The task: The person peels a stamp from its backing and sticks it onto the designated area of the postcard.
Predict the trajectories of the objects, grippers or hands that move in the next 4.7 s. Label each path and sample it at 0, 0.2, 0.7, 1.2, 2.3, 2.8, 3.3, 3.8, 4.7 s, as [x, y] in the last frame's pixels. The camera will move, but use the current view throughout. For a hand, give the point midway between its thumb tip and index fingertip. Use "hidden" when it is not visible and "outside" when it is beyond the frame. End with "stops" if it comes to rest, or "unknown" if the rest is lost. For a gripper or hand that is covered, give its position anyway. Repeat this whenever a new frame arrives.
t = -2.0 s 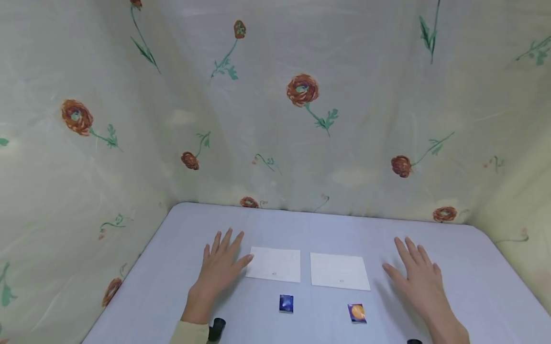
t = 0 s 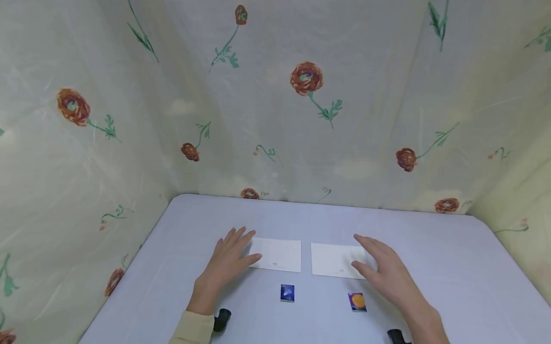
left hand: [269, 238] [271, 241] [272, 242] [272, 245] [267, 251] unknown
right hand: [358, 243] [352, 247] [332, 255] [318, 267] [299, 280] [295, 287] [294, 288] [294, 286] [298, 281]

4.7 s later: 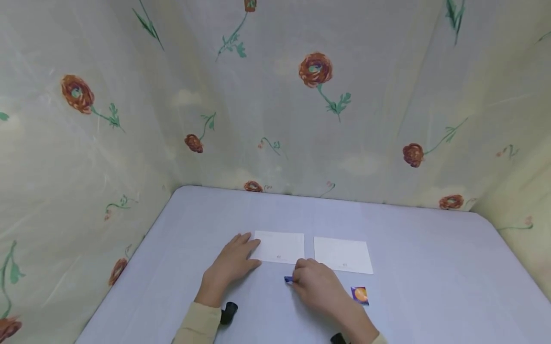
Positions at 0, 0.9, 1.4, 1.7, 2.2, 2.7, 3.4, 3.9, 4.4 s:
blue stamp: [289, 279] [294, 269] [298, 261] [297, 261] [298, 257] [298, 258] [302, 259] [305, 260] [302, 256]
right hand: [302, 275] [308, 264] [311, 255] [311, 253] [312, 250] [313, 250] [317, 246] stops

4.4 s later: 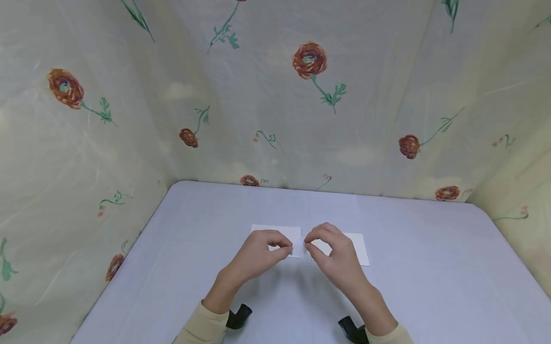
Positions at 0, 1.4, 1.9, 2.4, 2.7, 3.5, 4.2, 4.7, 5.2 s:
blue stamp: [298, 249] [296, 249] [298, 251] [299, 252] [296, 254] [293, 254] [284, 238] [279, 232] [280, 233]
translucent stamp backing: hidden hidden hidden [302, 246] [305, 241] [317, 233] [305, 267] [296, 289] [293, 299]
left hand: [302, 245] [302, 242] [302, 243] [303, 245] [303, 246] [300, 246] [289, 236] [284, 233] [283, 232]
right hand: [314, 240] [310, 245] [313, 243] [318, 239] [321, 238] [331, 231] [316, 257] [309, 277] [313, 285]

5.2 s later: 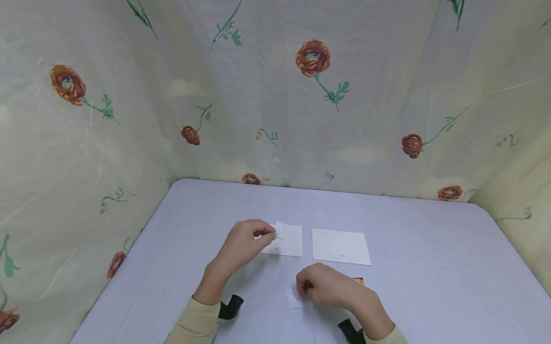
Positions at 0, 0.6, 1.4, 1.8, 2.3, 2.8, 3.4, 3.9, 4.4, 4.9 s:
blue stamp: [282, 231] [284, 233] [299, 246] [299, 246] [303, 243] [308, 233] [305, 227] [301, 224] [298, 230] [298, 231]
left hand: [285, 231] [290, 233] [303, 242] [303, 242] [303, 239] [294, 233] [295, 229] [295, 225] [290, 227] [288, 233]
right hand: [315, 284] [309, 257] [316, 242] [315, 242] [317, 238] [322, 230] [320, 223] [315, 221] [310, 225] [310, 225]

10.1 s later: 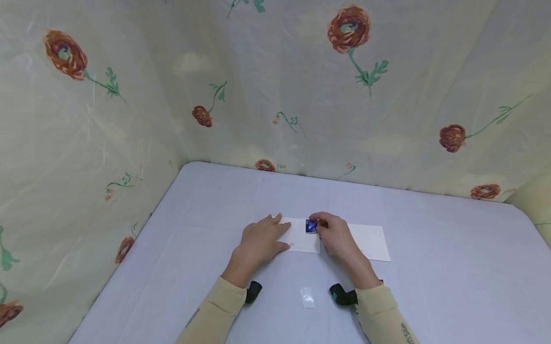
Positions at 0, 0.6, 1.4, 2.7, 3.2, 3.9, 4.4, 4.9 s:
right hand: [322, 219] [323, 221] [322, 221] [324, 222] [328, 222] [327, 226] [327, 230] [328, 235]

